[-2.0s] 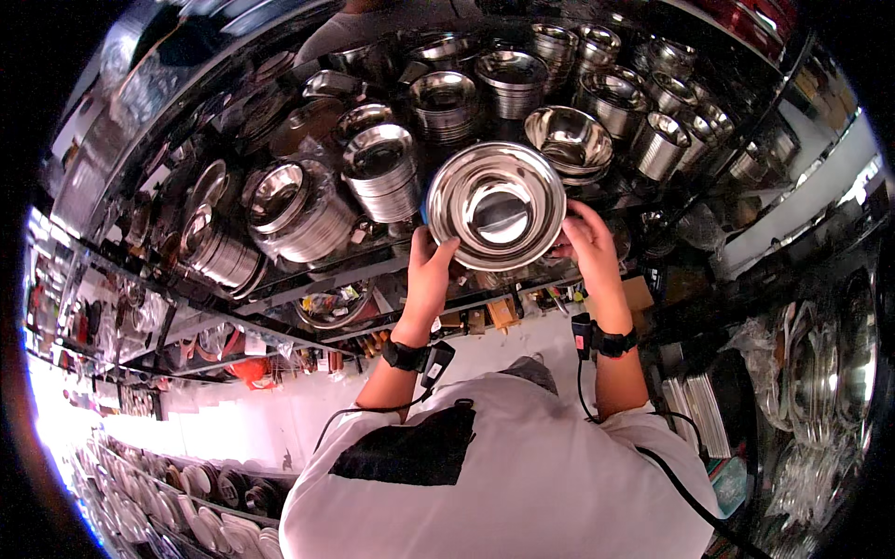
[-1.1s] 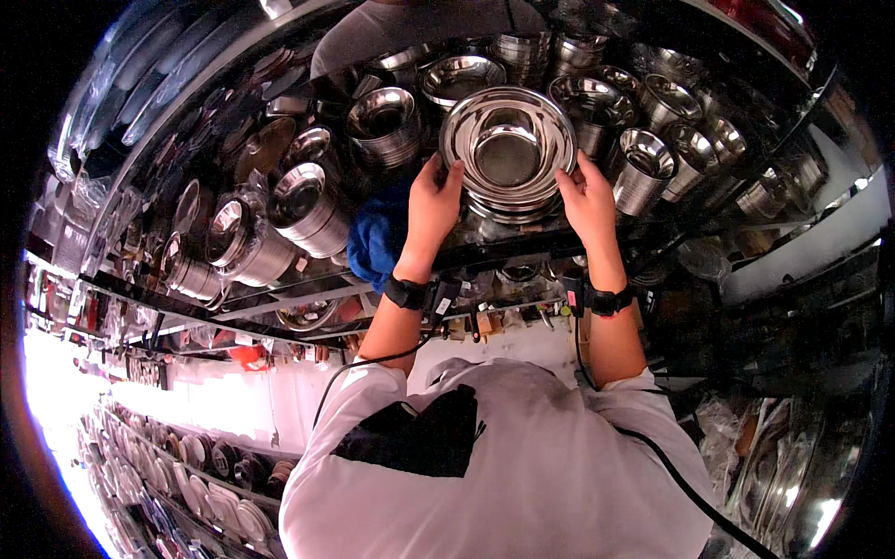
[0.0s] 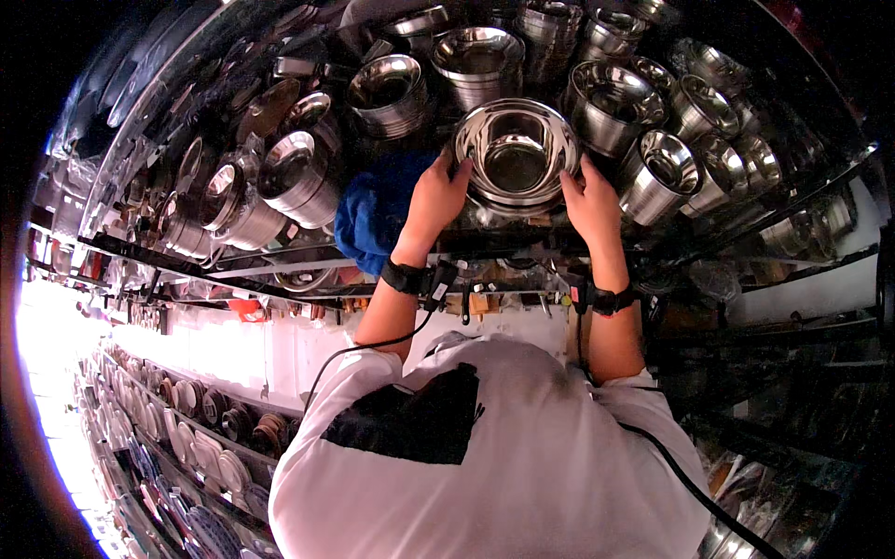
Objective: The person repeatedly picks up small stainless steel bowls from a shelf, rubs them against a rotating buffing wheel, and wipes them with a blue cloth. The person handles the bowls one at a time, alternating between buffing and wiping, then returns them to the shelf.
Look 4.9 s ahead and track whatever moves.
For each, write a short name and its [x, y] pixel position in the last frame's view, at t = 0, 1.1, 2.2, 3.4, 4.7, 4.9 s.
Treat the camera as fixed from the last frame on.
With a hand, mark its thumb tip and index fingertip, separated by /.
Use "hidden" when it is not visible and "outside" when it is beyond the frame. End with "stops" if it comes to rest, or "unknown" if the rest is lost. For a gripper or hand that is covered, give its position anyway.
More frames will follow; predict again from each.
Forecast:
left hand: [467, 161]/[459, 144] [516, 334]/[517, 332] [524, 421]/[524, 413] [533, 429]/[529, 427] stops
right hand: [562, 172]/[584, 157] [535, 358]/[535, 372] [496, 470]/[494, 468] [513, 471]/[504, 463] stops

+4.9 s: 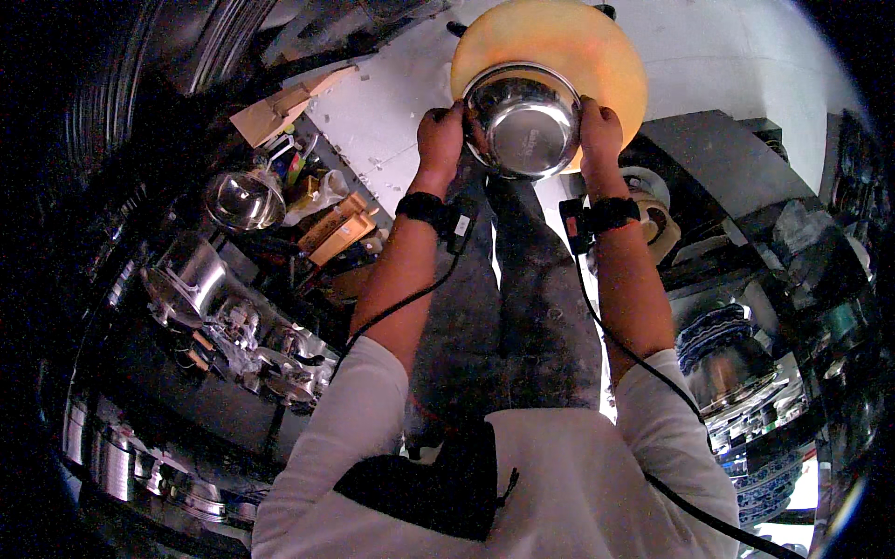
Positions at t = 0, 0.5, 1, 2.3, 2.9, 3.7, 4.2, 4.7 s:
stainless steel bowl: [522, 120] [520, 131] [354, 344] [335, 523] [287, 541] [284, 535] [283, 545] [270, 528]
blue cloth: [279, 504] [279, 504] [279, 504] [258, 472] [275, 528] outside [296, 518] [229, 538]
left hand: [455, 102]/[465, 118] [450, 120]/[453, 124] [280, 330]/[291, 303] [362, 528]/[345, 515] [297, 545]/[288, 530] [303, 536]/[291, 528] [302, 544]/[287, 541] [288, 528]/[278, 518]
right hand: [585, 98]/[580, 111] [581, 114]/[593, 119] [337, 323]/[387, 312] [268, 483]/[244, 477] [291, 536]/[263, 530] outside [273, 526]/[257, 514] [249, 534]/[218, 526]

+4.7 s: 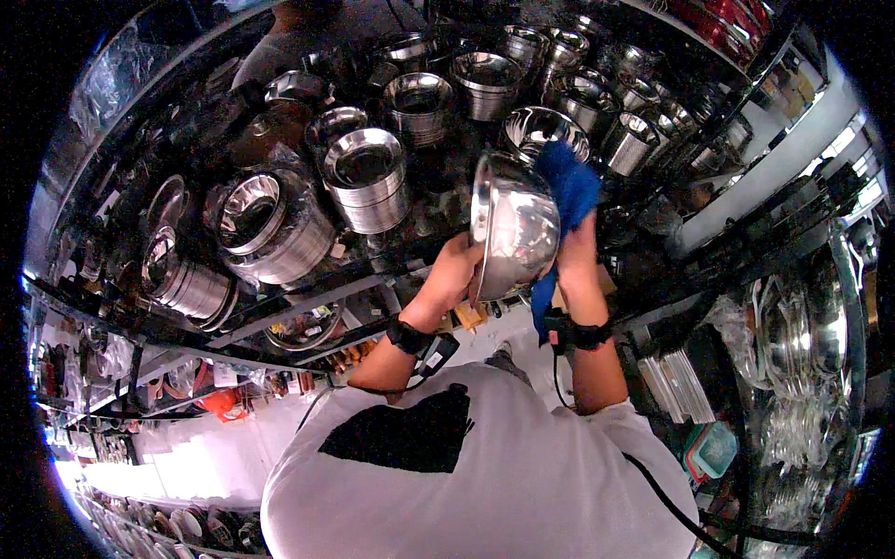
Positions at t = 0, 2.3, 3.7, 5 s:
stainless steel bowl: [512, 226] [547, 127] [537, 142] [545, 132]
blue cloth: [565, 196] [463, 192] stops
left hand: [485, 236]/[492, 232] [516, 132]/[501, 123] [499, 149]/[485, 161] [566, 299]/[562, 296]
right hand: [553, 225]/[571, 196] [581, 153]/[586, 147] [571, 162]/[568, 162] [571, 363]/[573, 363]

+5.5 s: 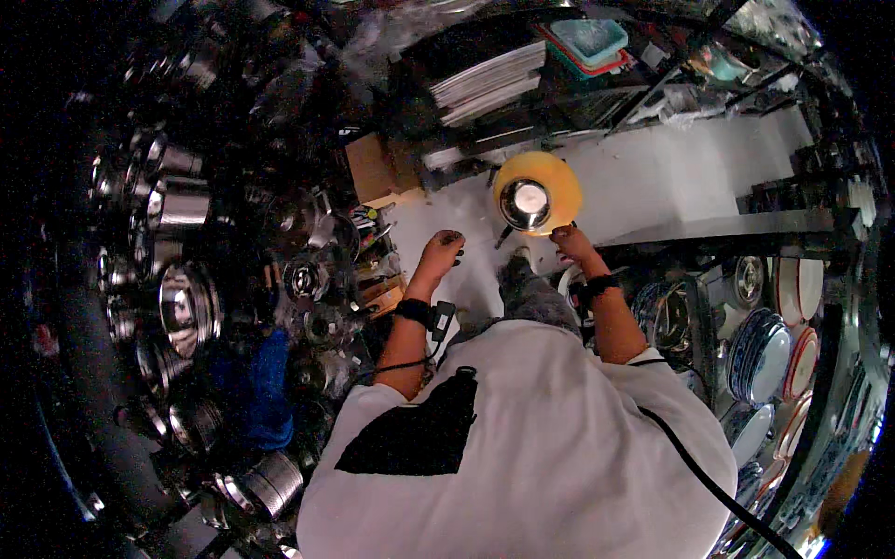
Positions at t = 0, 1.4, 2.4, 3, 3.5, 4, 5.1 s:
stainless steel bowl: [526, 204] [523, 203] [523, 207] [524, 207] [523, 204] [526, 204] [351, 312]
left hand: [461, 237]/[460, 237] [498, 203]/[495, 213] [493, 202]/[494, 214] [493, 209]/[492, 220] [496, 205]/[498, 210] [500, 214]/[493, 218] [333, 359]/[339, 330]
right hand: [548, 236]/[550, 235] [548, 208]/[547, 220] [551, 213]/[551, 222] [550, 206]/[552, 221] [549, 206]/[552, 217] [558, 211]/[549, 216] [329, 228]/[323, 230]

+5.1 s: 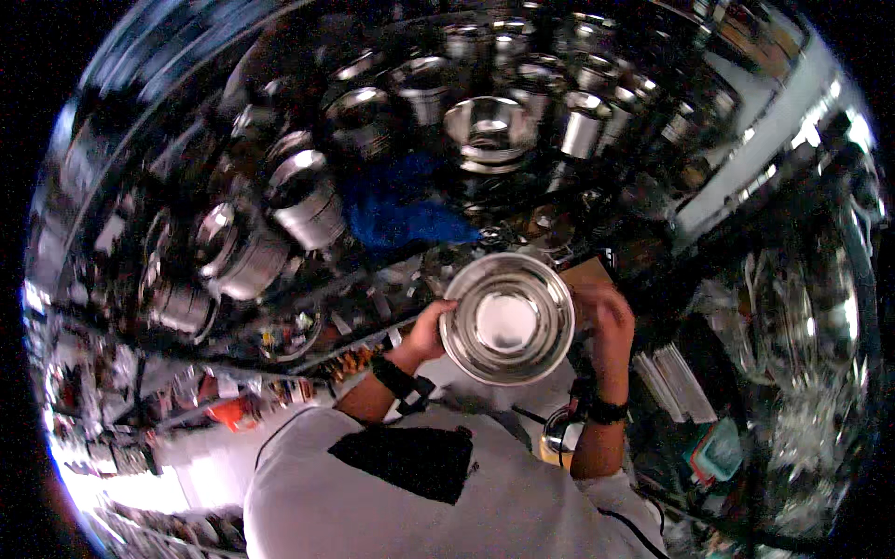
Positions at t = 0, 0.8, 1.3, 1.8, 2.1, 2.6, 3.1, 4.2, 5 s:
stainless steel bowl: [506, 319] [352, 286] [407, 241] [404, 282] [400, 259] [433, 266] [392, 212] [432, 244] [436, 233]
blue cloth: [399, 207] [422, 202] [410, 226] [402, 292] [491, 236] [511, 218] [443, 290] [507, 205] [472, 228]
left hand: [451, 299]/[475, 300] [305, 300]/[324, 285] [368, 246]/[366, 225] [358, 253]/[365, 230] [351, 246]/[363, 231] [395, 274]/[407, 261] [378, 246]/[379, 240] [395, 257]/[395, 248] [403, 271]/[387, 223]
right hand: [597, 301]/[589, 292] [412, 200]/[421, 173] [395, 251]/[410, 211] [414, 312]/[395, 284] [545, 233]/[537, 195] [517, 229]/[531, 202] [458, 268]/[468, 242] [482, 274]/[479, 251] [439, 260]/[435, 229]

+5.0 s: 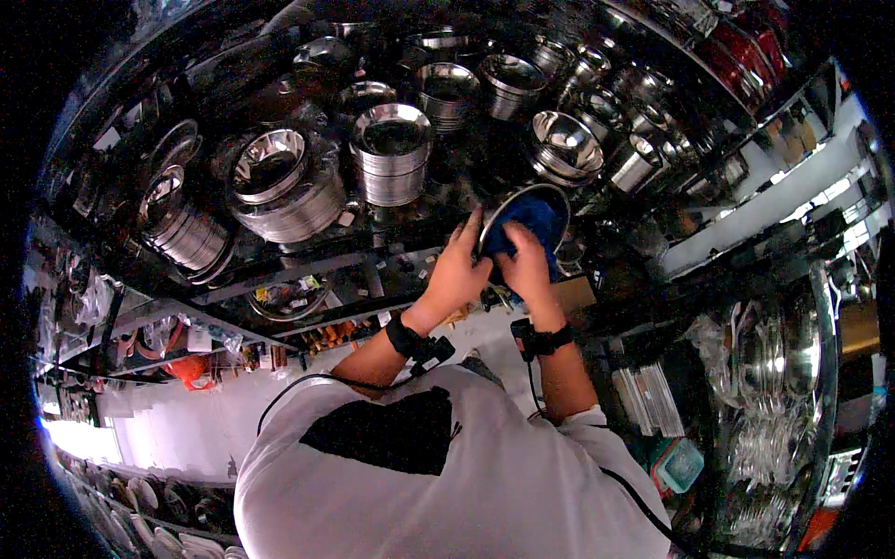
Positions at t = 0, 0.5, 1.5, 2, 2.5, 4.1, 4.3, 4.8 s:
stainless steel bowl: [523, 232] [476, 232] [513, 206] [561, 138] [545, 138] [531, 130] [531, 130] hidden
blue cloth: [527, 231] [510, 264] [433, 184] [433, 184] [433, 184] [433, 184] [433, 184] hidden
left hand: [479, 260]/[474, 209] [431, 258]/[432, 212] [467, 222]/[455, 200] [540, 134]/[521, 120] [532, 136]/[512, 124] [566, 369]/[561, 369] [563, 382]/[558, 381] [547, 397]/[540, 395]
right hand: [502, 255]/[506, 225] [555, 272]/[546, 244] [571, 235]/[573, 217] [601, 163]/[612, 150] [590, 150]/[590, 141] [546, 442]/[541, 442] [531, 455]/[529, 452] [528, 450]/[526, 450]

